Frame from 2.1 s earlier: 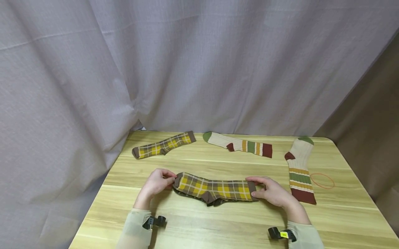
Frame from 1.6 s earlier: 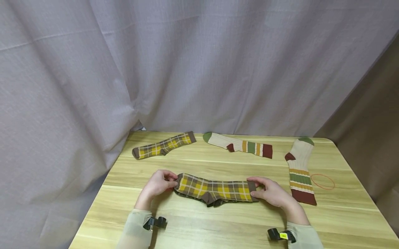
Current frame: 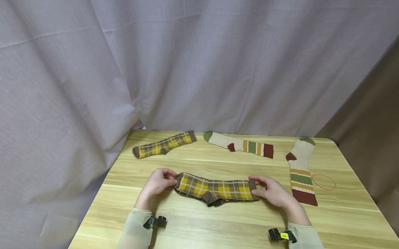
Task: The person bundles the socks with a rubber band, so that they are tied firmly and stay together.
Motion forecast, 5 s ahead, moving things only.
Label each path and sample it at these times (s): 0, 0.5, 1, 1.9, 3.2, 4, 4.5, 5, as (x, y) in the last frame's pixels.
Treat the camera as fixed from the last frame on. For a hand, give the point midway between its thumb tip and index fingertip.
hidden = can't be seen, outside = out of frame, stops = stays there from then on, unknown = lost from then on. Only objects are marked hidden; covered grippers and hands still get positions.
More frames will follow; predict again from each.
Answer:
yellow and brown plaid sock: (165, 145) (165, 145) (165, 145) (165, 145) (167, 146) (176, 156) (187, 159) (199, 162)
left hand: (184, 179) (183, 178) (181, 172) (173, 152) (181, 149) (189, 160) (199, 162) (211, 166)
right hand: (256, 183) (257, 182) (257, 179) (259, 170) (258, 169) (252, 169) (248, 169) (247, 164)

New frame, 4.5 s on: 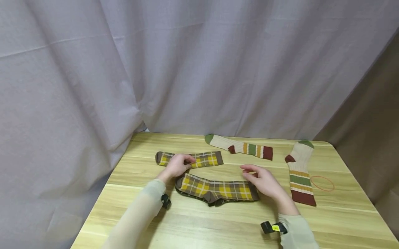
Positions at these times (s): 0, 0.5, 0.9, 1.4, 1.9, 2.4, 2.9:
yellow and brown plaid sock: (189, 160) (200, 163) (207, 165) stops
left hand: (200, 163) (212, 167) (218, 168) (220, 170) (220, 170) (220, 170) (206, 156)
right hand: (248, 169) (247, 165) (246, 164) stops

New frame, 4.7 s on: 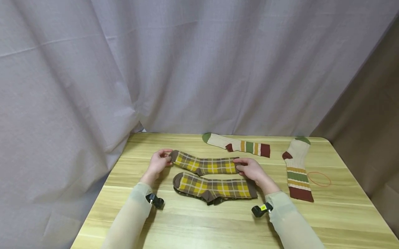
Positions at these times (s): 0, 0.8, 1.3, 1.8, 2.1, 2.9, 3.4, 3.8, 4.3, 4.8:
yellow and brown plaid sock: (204, 165) (209, 165) (215, 171) (216, 180) (216, 183) (215, 186) stops
left hand: (179, 154) (179, 156) (184, 160) (186, 167) (185, 168) (186, 171) (186, 173) (186, 175) (185, 178) (185, 180)
right hand: (241, 163) (250, 160) (259, 166) (261, 174) (260, 176) (258, 180) (258, 182) stops

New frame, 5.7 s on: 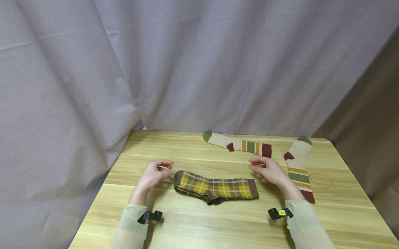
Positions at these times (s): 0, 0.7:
right hand: (256, 163) (246, 144)

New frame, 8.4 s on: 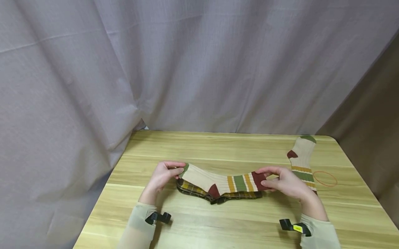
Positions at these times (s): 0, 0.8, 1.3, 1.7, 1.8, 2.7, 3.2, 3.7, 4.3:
left hand: (192, 167) (191, 171) (191, 173) (190, 174) (190, 174) (188, 179) (188, 181) (187, 172) (185, 166)
right hand: (264, 177) (261, 181) (262, 183) (262, 182) (262, 182) (262, 183) (262, 184) (269, 168) (300, 150)

